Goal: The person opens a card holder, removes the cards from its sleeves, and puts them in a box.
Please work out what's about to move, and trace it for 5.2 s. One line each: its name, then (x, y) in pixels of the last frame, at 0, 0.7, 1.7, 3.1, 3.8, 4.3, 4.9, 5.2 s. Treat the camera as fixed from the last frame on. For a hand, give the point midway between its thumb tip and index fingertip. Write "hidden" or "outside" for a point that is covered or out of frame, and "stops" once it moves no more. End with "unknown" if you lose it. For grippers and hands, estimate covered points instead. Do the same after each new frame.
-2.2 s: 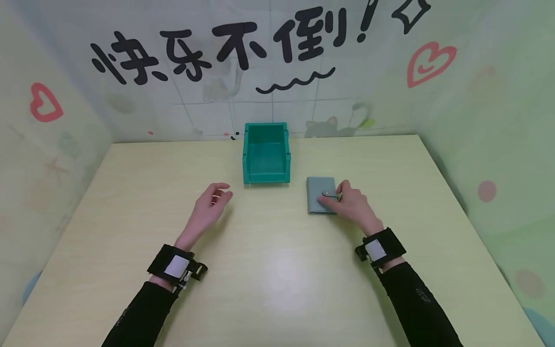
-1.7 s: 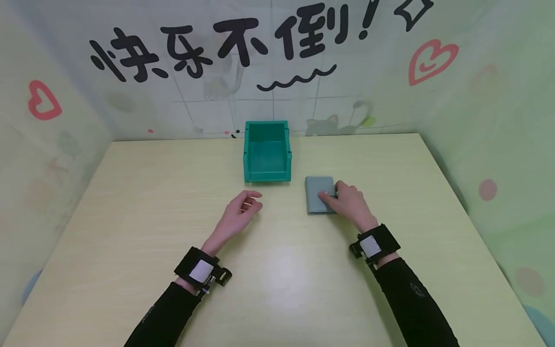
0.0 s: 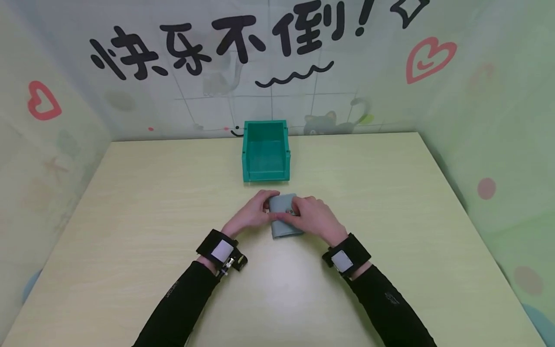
gray-blue card holder: (285, 216) (286, 215) (285, 215) (286, 215) (283, 218) (274, 217) (269, 218) (269, 219)
left hand: (276, 203) (274, 201) (274, 202) (282, 195) (274, 193) (256, 195) (250, 200) (258, 206)
right hand: (285, 215) (287, 210) (308, 208) (297, 210) (292, 210) stops

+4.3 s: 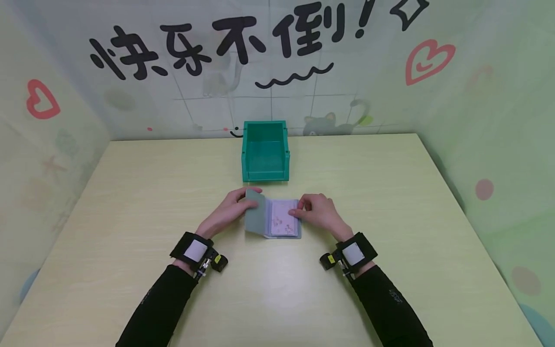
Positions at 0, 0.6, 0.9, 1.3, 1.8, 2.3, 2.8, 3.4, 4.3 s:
left hand: (256, 196) (249, 201) (257, 207) (266, 209) (267, 211) stops

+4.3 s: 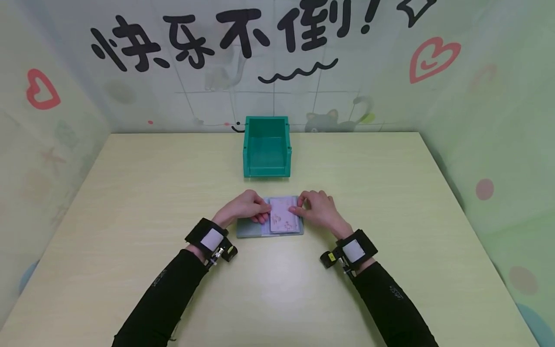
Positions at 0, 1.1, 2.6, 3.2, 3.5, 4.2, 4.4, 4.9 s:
pink floral card: (282, 215) (279, 215) (260, 183) (269, 156) (272, 151) (277, 155) (277, 157) (278, 160)
left hand: (267, 211) (263, 213) (251, 179) (258, 151) (263, 151) (269, 156) (271, 158) (274, 166)

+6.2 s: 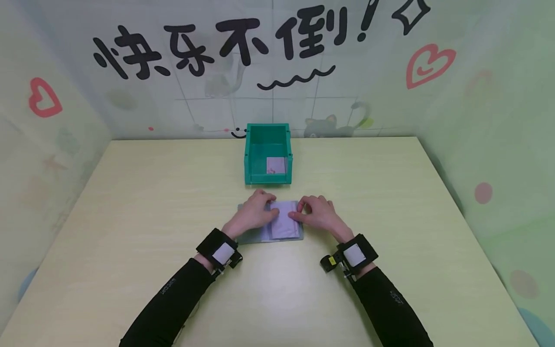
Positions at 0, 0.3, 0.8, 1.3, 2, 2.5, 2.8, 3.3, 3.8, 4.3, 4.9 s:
left hand: (274, 204) (272, 204) (271, 202) (271, 202) (265, 201) (255, 204) (258, 206) (265, 209) stops

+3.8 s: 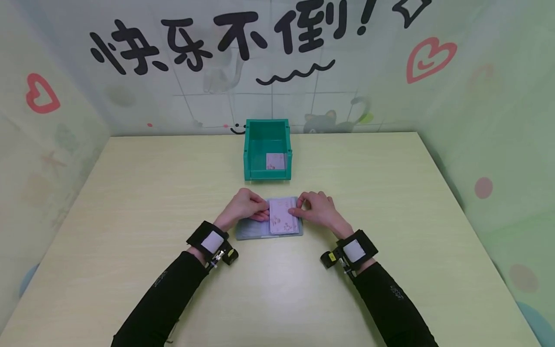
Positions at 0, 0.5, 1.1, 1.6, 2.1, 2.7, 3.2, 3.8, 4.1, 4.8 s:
pink floral card: (281, 216) (281, 216) (281, 216) (281, 217) (281, 217) (277, 216) (274, 216) (263, 215) (254, 211) (261, 182)
left hand: (266, 206) (266, 207) (266, 209) (266, 211) (266, 211) (263, 210) (262, 211) (255, 205) (247, 202) (252, 175)

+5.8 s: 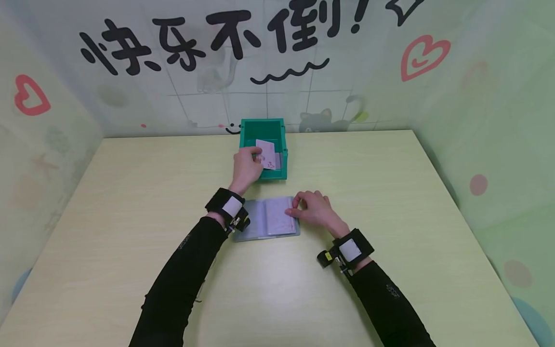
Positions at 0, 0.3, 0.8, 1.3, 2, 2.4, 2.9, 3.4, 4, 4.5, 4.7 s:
left hand: (258, 156) (262, 160) (266, 169) (268, 170) (267, 181) (265, 196) (265, 197) (261, 192) (255, 199) (259, 204) (262, 205)

